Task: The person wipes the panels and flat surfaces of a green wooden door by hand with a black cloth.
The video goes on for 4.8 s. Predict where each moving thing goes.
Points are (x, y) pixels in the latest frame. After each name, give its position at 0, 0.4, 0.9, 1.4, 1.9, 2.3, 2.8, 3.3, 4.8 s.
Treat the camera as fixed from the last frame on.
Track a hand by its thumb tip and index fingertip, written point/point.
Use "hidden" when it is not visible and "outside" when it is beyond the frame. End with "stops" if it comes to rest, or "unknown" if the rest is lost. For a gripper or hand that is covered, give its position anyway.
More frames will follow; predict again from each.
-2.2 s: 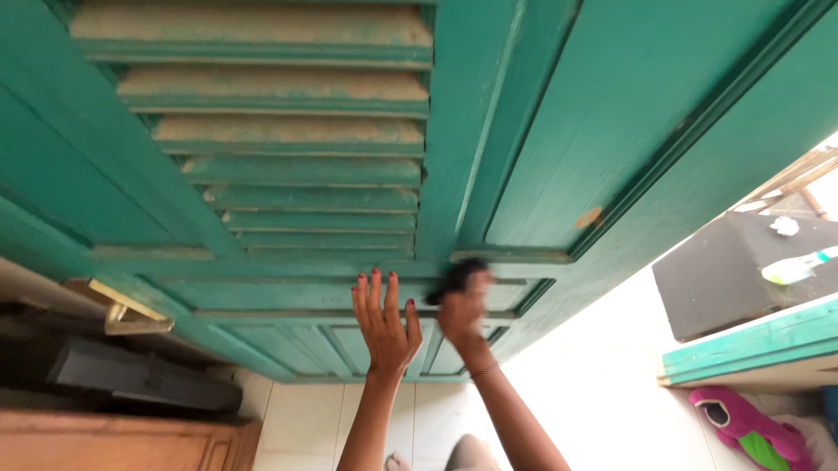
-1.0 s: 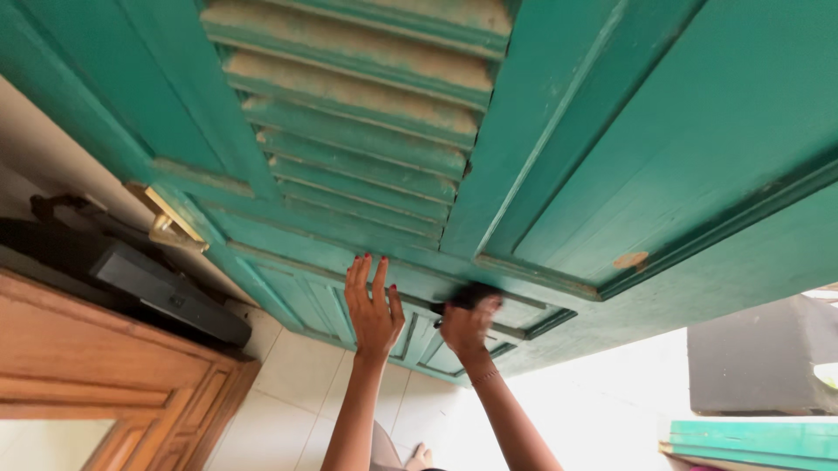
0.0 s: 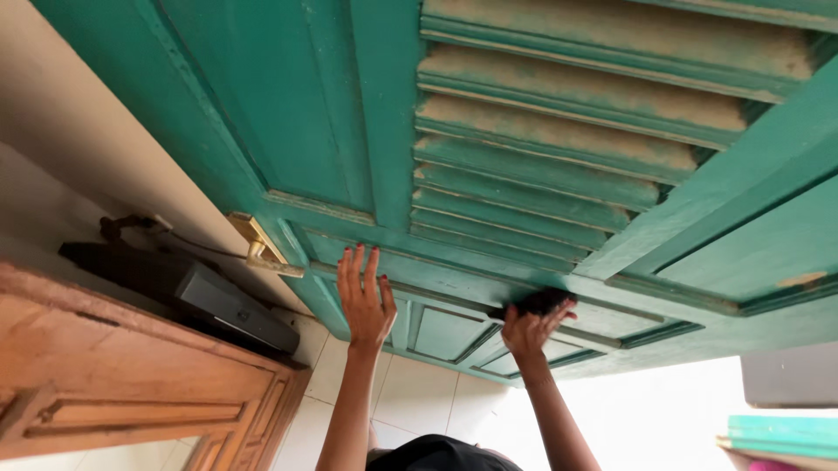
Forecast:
black cloth: (540, 304) (475, 303) (464, 284) (466, 276) (481, 281) (474, 292) (408, 280) (350, 267) (489, 299)
left hand: (378, 276)/(375, 249) (362, 267)/(354, 242) (307, 263)/(302, 258) (324, 271)/(297, 264) (320, 264)/(300, 261) (318, 263)/(300, 261) (319, 263)/(305, 261) (310, 260)/(306, 264) (305, 265)/(303, 272)
right hand: (511, 304)/(541, 293) (466, 313)/(470, 310) (447, 290)/(461, 297) (437, 281)/(456, 278) (451, 280)/(463, 282) (446, 296)/(452, 286) (400, 297)/(402, 282) (359, 283)/(357, 270) (478, 308)/(484, 288)

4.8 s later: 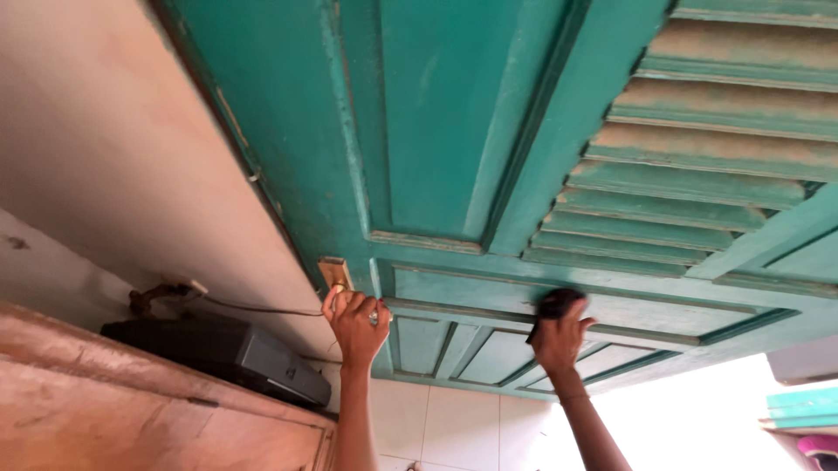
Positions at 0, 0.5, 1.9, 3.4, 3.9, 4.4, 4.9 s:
black cloth: (557, 306) (482, 314) (571, 312) (437, 323) (446, 289) (452, 296) (447, 306)
left hand: (379, 301)/(376, 309) (380, 303)/(377, 308) (382, 303)/(380, 310) (400, 322)/(374, 315) (396, 300)/(383, 285) (406, 300)/(400, 286) (404, 302)/(403, 290)
right hand: (545, 317)/(550, 296) (471, 328)/(474, 314) (540, 317)/(561, 298) (435, 334)/(430, 326) (440, 307)/(444, 302) (439, 311)/(442, 302) (441, 320)/(442, 314)

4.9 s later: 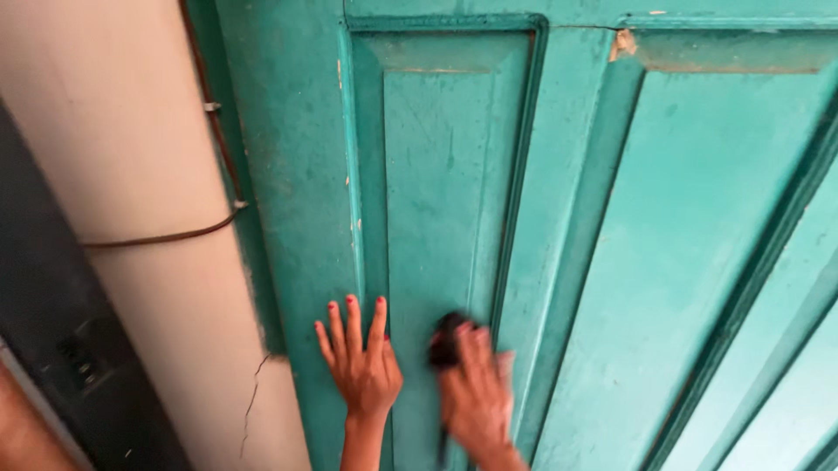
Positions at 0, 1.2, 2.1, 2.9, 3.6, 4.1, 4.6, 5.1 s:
black cloth: (453, 339) (445, 323) (425, 303) (435, 376) (475, 323) (484, 365) (535, 376) (501, 370)
left hand: (382, 336)/(380, 301) (391, 355)/(362, 312) (394, 354)/(372, 311) (388, 351)/(369, 310) (388, 348)/(369, 306) (432, 350)/(363, 305) (454, 351)/(443, 309) (485, 355)/(432, 313)
right hand: (446, 367)/(446, 355) (443, 364)/(443, 347) (428, 342)/(435, 322) (447, 411)/(446, 390) (478, 366)/(476, 349) (496, 397)/(499, 378) (541, 412)/(538, 396) (498, 403)/(494, 381)

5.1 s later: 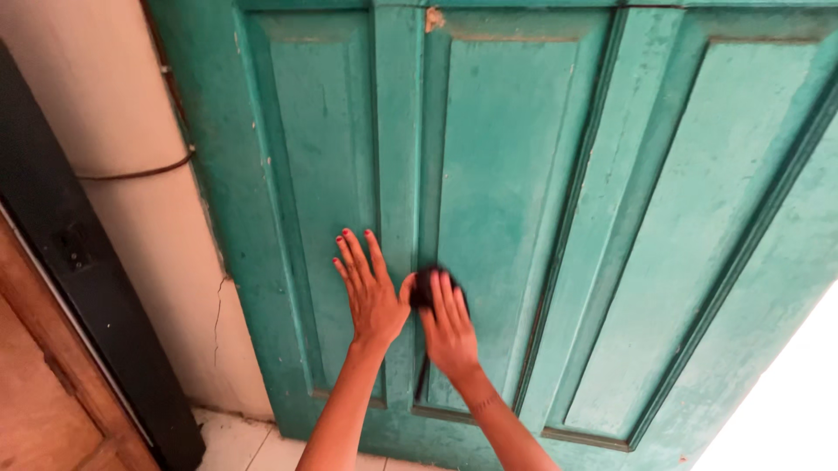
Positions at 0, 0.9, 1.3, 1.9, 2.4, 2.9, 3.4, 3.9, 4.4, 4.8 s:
black cloth: (432, 288) (498, 244) (455, 279) (450, 263) (521, 216) (539, 243) (479, 311) (453, 329) (460, 278) (532, 223)
left hand: (413, 271)/(364, 231) (422, 294)/(411, 258) (426, 299)/(418, 265) (429, 285)/(414, 255) (419, 281)/(409, 252) (411, 294)/(405, 266) stops
right hand: (427, 314)/(425, 296) (493, 276)/(489, 262) (448, 307)/(454, 302) (447, 293)/(450, 281) (495, 242)/(511, 213) (514, 275)/(532, 242) (491, 343)/(483, 309) (463, 353)/(463, 343) (452, 312)/(462, 296) (491, 248)/(519, 242)

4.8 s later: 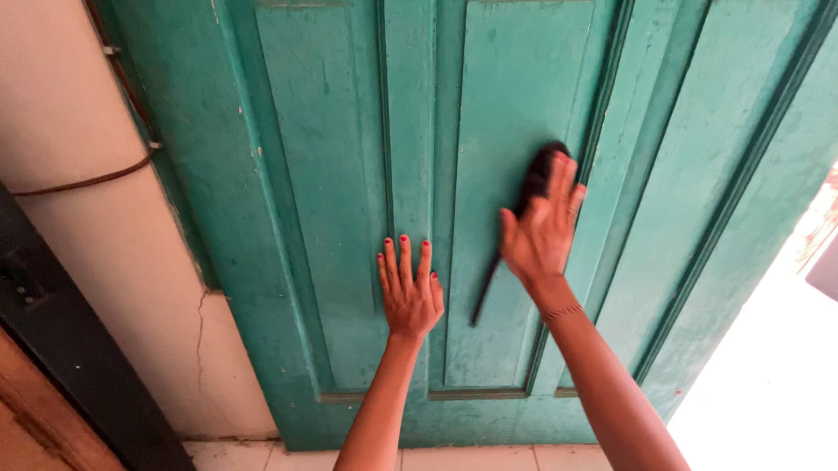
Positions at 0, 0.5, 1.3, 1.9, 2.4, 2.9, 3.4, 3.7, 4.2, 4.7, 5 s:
black cloth: (543, 177) (525, 248) (524, 216) (503, 237) (507, 312) (480, 356) (466, 363) (506, 290) (502, 320) (469, 341) (524, 256)
left hand: (432, 273)/(424, 241) (431, 277)/(426, 246) (432, 282)/(424, 251) (429, 282)/(421, 252) (433, 288)/(425, 257) (437, 312)/(425, 281) (436, 319)/(425, 289) (434, 315)/(423, 284) (429, 314)/(416, 283) (428, 310)/(415, 279) (430, 304)/(418, 274)
right hand: (506, 208)/(534, 198) (518, 279)/(527, 253) (497, 254)/(512, 234) (484, 271)/(500, 263) (497, 346)/(499, 327) (489, 373)/(483, 361) (480, 382)/(477, 371) (491, 324)/(497, 303) (507, 347)/(507, 332) (485, 368)/(480, 357) (503, 289)/(517, 269)

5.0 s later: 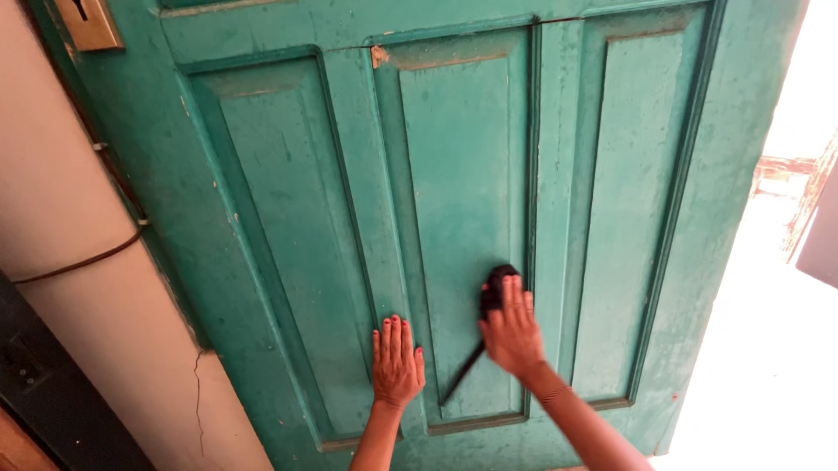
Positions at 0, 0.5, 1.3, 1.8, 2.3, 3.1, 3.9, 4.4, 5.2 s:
black cloth: (499, 290) (493, 332) (500, 296) (507, 307) (478, 370) (491, 296) (426, 257) (402, 282) (383, 306)
left hand: (419, 349)/(403, 321) (424, 345)/(408, 317) (426, 350)/(410, 322) (426, 351)/(411, 323) (424, 354)/(409, 326) (424, 352)/(410, 324) (389, 343)/(357, 313) (388, 348)/(360, 314) (379, 348)/(359, 317)
right hand: (484, 325)/(495, 304) (503, 362)/(504, 354) (485, 333)/(495, 305) (509, 337)/(511, 318) (495, 396)/(491, 390) (503, 326)/(498, 314) (431, 290)/(428, 266) (418, 316)/(417, 308) (394, 338)/(394, 331)

